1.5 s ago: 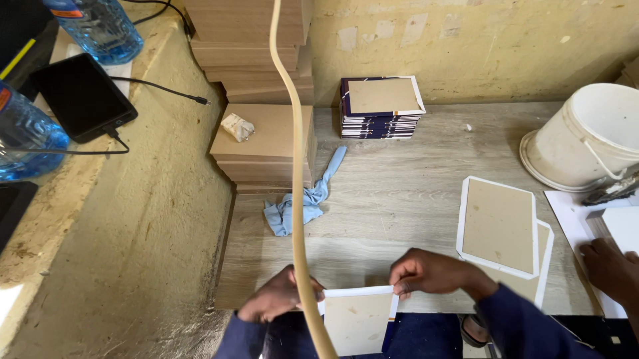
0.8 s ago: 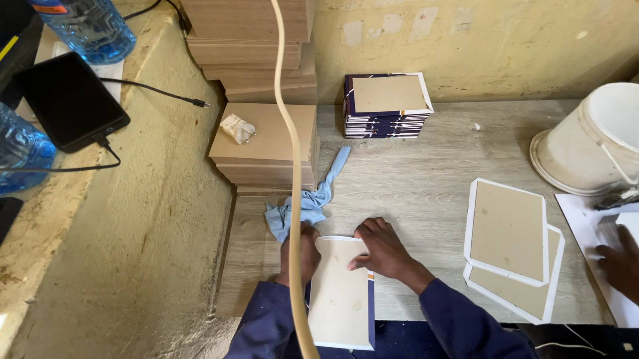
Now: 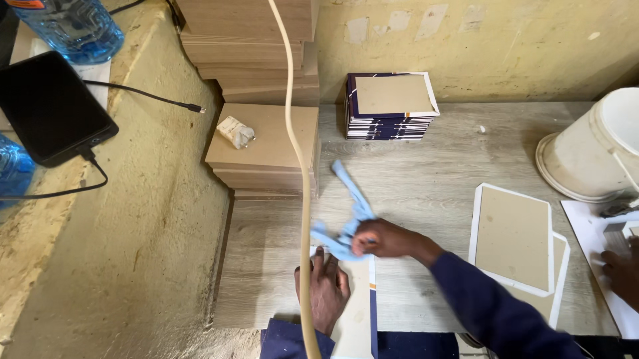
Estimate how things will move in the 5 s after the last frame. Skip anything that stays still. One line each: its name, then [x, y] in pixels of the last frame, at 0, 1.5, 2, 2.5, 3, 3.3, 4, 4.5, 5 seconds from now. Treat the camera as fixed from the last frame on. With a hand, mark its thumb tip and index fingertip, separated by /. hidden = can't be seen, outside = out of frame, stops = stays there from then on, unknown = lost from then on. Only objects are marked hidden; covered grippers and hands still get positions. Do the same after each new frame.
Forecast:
light blue cloth: [349, 227] [380, 171] stops
cardboard cover with purple and white wrap: [349, 302] [342, 317] [357, 328] [358, 322] [365, 328] [358, 332] [359, 325] [364, 329] [365, 357]
right hand: [353, 255]/[354, 258] [317, 311]/[306, 292] [365, 298]/[376, 286] [387, 283]/[388, 269] [385, 280]/[386, 274] [392, 283]/[389, 286] [393, 277]/[387, 279] [399, 277]/[395, 288] [401, 330]/[400, 335]

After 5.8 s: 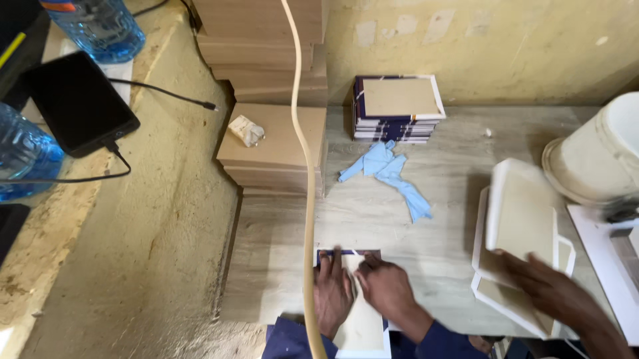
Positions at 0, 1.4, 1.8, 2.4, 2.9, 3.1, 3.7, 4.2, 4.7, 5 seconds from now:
cardboard cover with purple and white wrap: [352, 302] [350, 304] [360, 314] [407, 96] stops
cardboard cover with purple and white wrap: [519, 301] [519, 301] [519, 301] [519, 301] [519, 301] [519, 301] [519, 301] [518, 294] [420, 300] [365, 303]
left hand: [347, 277]/[338, 251] [306, 347]/[306, 356] outside/[322, 352] [409, 294]/[407, 282] [405, 241]/[411, 244] [399, 120]/[373, 117] outside/[540, 347] [540, 347]/[544, 338] outside/[490, 310] [345, 290]/[330, 261]
right hand: [358, 279]/[366, 279] [384, 296]/[411, 302] [411, 337]/[398, 331] [399, 115]/[383, 102] [395, 119]/[376, 103] [401, 109]/[397, 92] [570, 215]/[545, 206] outside outside/[626, 330] [399, 282]/[398, 273]

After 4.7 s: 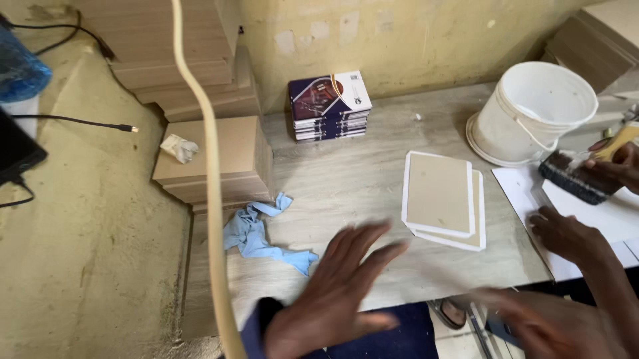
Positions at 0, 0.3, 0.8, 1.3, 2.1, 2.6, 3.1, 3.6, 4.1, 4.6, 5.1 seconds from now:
light blue cloth: [254, 234] [254, 234] [254, 234] [254, 234] [300, 242] [226, 233] [267, 200] stops
cardboard cover with purple and white wrap: [370, 281] [320, 296] [319, 291] [320, 293] [320, 297] [324, 298] [325, 303] [326, 308] [319, 274] [320, 278] [321, 280]
left hand: [392, 333]/[401, 268] [298, 286]/[284, 262] [296, 292]/[292, 265] [313, 289]/[307, 262] [305, 293]/[298, 268] [321, 300]/[312, 298] unknown
right hand: [496, 308]/[509, 261] [350, 269]/[350, 262] [307, 282]/[308, 266] [323, 282]/[335, 267] [333, 269]/[337, 265] [275, 272]/[268, 273] [339, 216]/[323, 201] [344, 284]/[349, 273] [303, 265]/[308, 250] [318, 263]/[321, 248] [322, 277]/[330, 250]

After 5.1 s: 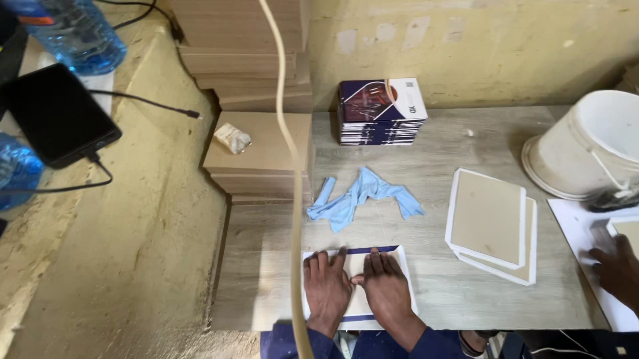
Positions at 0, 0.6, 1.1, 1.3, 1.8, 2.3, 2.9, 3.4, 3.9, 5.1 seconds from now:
light blue cloth: [361, 193] [384, 239] [353, 176] [353, 176] [353, 176] [353, 176] [353, 176] [353, 176] [353, 176] [351, 230]
cardboard cover with purple and white wrap: [357, 284] [362, 286] [360, 285] [368, 314] [368, 310] [367, 313] [365, 308] [361, 328] [352, 297] [351, 301]
left hand: [345, 274]/[345, 248] [344, 275]/[346, 252] [362, 343]/[363, 357] [369, 337]/[358, 353] [330, 287]/[331, 283] [331, 287]/[328, 282] [323, 287]/[320, 275] [324, 305]/[324, 314] [319, 253]/[323, 251] [342, 276]/[339, 265]
right hand: [358, 281]/[370, 255] [404, 251]/[397, 253] [360, 239]/[356, 208] [361, 279]/[374, 280] [390, 269]/[389, 257] [395, 265]/[389, 265] [399, 264]/[393, 266] [401, 296]/[397, 302] [371, 252]/[372, 250] [365, 259]/[365, 261]

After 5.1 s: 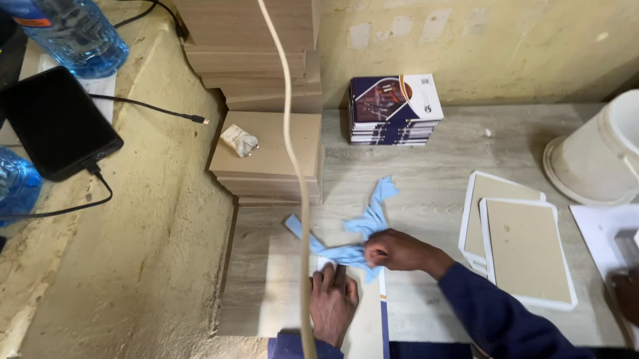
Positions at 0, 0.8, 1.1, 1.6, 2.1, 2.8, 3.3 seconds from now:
light blue cloth: [357, 239] [323, 229] stops
cardboard cover with purple and white wrap: [354, 311] [361, 330] [361, 326] [358, 330] [373, 324] [379, 314] [355, 304]
left hand: [346, 285]/[344, 273] [355, 334]/outside [353, 325]/[344, 324] [323, 299]/[326, 290] [339, 299]/[340, 310] [341, 280]/[344, 284] [325, 261]/[326, 258]
right hand: [370, 269]/[371, 271] [378, 324]/[379, 304] [391, 278]/[392, 295] [390, 285]/[383, 281] [410, 271]/[406, 283] [421, 272]/[414, 274] [353, 277]/[364, 255]

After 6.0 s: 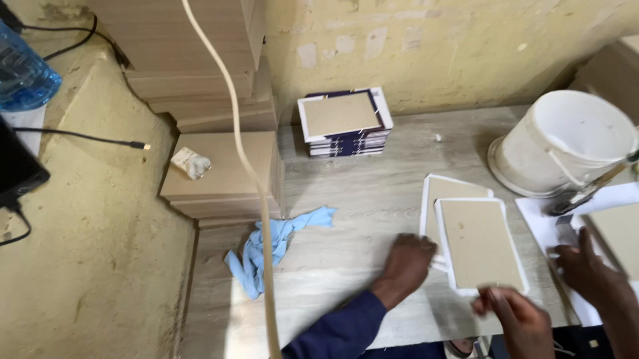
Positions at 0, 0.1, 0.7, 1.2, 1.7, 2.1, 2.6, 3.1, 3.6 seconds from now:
light blue cloth: [272, 239] [272, 239] [272, 239] [272, 239] [272, 239] [272, 239] [272, 239] [272, 239] [328, 261]
cardboard cover with white paper border: hidden hidden [450, 253] [439, 281] [357, 358] [332, 302] [335, 313] stops
left hand: [429, 258]/[427, 259] [438, 250]/[418, 252] [430, 252]/[424, 253] [422, 251]/[428, 258] [343, 354]/[341, 339] [295, 288]/[289, 270] [320, 302]/[319, 274] [320, 298]/[316, 273] [322, 309]/[319, 284]
right hand: [486, 294]/[474, 298] [494, 315]/[483, 316] [444, 272]/[446, 277] [412, 315]/[415, 318] [388, 348]/[417, 345] [344, 278]/[352, 263] [328, 298]/[323, 286] [310, 270]/[318, 278] [350, 275]/[357, 276]

